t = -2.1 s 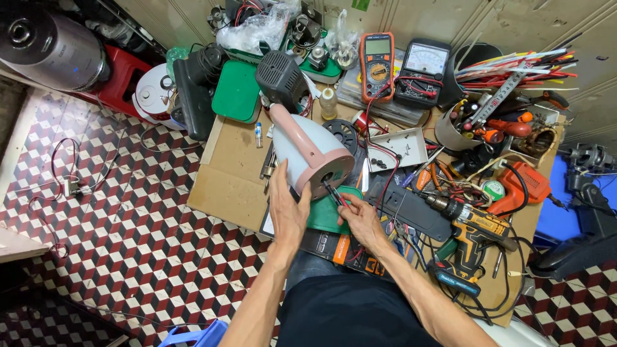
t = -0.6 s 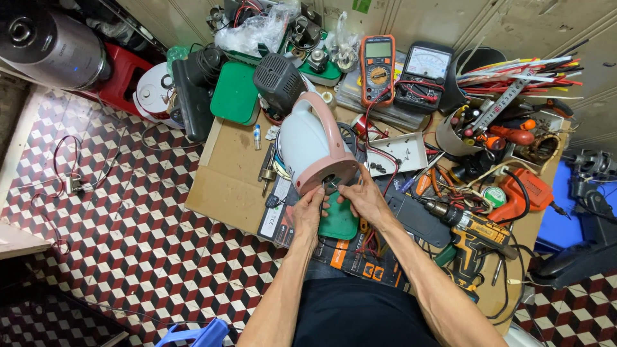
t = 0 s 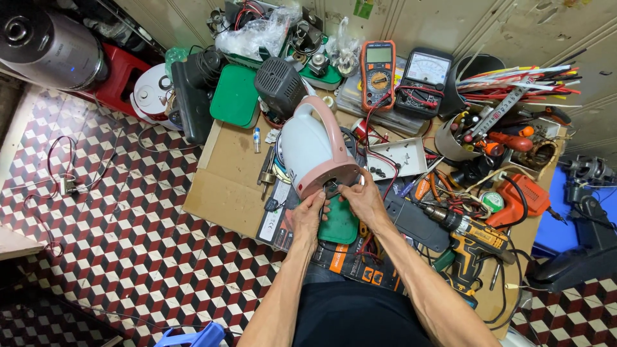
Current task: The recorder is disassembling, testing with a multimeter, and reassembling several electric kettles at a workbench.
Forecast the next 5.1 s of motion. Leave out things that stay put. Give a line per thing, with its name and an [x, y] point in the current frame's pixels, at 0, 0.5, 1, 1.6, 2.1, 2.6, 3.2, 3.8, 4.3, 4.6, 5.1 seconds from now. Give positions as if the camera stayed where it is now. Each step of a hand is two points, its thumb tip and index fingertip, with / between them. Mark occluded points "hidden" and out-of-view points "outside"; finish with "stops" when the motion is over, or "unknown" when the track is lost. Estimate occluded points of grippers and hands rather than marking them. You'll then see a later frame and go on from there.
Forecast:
pink and white electric kettle: [316, 149] [317, 150] [317, 149] [319, 149] [317, 151] [314, 154] [288, 155] [295, 152] stops
red multimeter probe: hidden hidden hidden hidden hidden hidden [323, 180] [311, 177] [323, 188] [332, 189] [331, 188]
left hand: [323, 195]/[324, 191] [323, 195]/[324, 191] [323, 195]/[325, 192] [323, 193]/[326, 190] [322, 196]/[324, 192] [325, 195]/[329, 188] [307, 174]/[306, 171] [290, 164]/[298, 162] [303, 171]/[311, 172] [315, 172]/[322, 172] [315, 172]/[321, 173]
right hand: [340, 188]/[362, 168] [338, 187]/[361, 170] [338, 186]/[360, 170] [341, 182]/[362, 164] [340, 187]/[361, 169] [335, 191]/[356, 169] [332, 187]/[333, 176] [379, 99]/[382, 94] [378, 88]/[383, 83] [378, 86]/[385, 83] [383, 82]/[391, 90]

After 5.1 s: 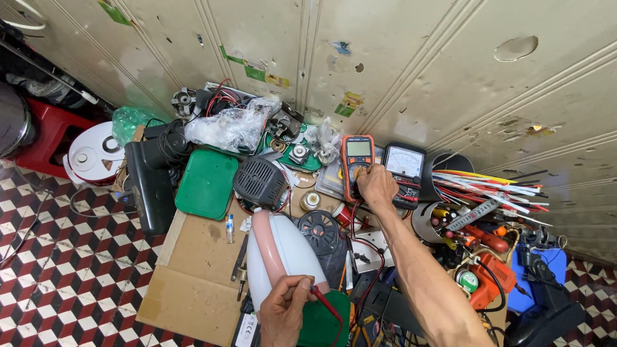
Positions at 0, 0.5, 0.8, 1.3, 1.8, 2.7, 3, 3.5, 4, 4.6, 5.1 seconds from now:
red multimeter probe: [325, 302] [326, 302] [325, 303] [324, 306] [321, 302] [308, 306] [304, 307] [303, 307] [302, 306] [302, 305] hidden
left hand: [306, 284]/[311, 281] [307, 285]/[312, 282] [307, 286]/[312, 283] [305, 287]/[310, 284] [302, 280]/[308, 277] [283, 290]/[291, 266] [286, 320]/[283, 306] [294, 300]/[293, 291] [294, 298]/[292, 291] stops
right hand: [362, 170]/[369, 176] [363, 177]/[370, 173] [368, 180]/[363, 175] [371, 185]/[360, 178] [359, 222]/[354, 214] [305, 318]/[308, 275] [305, 309]/[310, 268] [305, 309]/[312, 268] [303, 306]/[310, 267] [303, 306]/[311, 268] [306, 307]/[315, 269]

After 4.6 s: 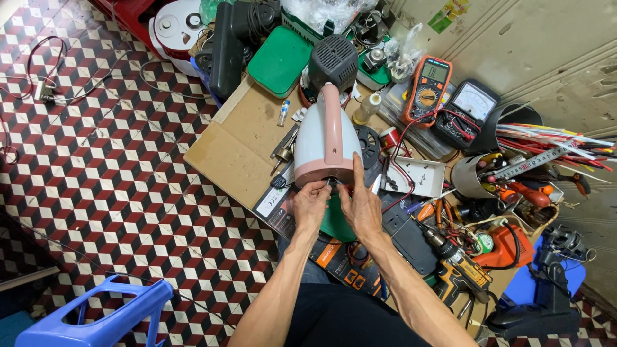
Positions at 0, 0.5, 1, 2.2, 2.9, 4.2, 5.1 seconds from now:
left hand: [328, 187]/[327, 184] [329, 188]/[327, 184] [329, 189]/[327, 187] [339, 95]/[327, 77] [345, 98]/[334, 80] [319, 199]/[321, 194] [329, 187]/[327, 186]
right hand: [339, 188]/[361, 154] [342, 188]/[365, 154] [343, 189]/[365, 156] [347, 184]/[370, 152] [347, 186]/[371, 153] [346, 185]/[374, 154] [343, 186]/[368, 155]

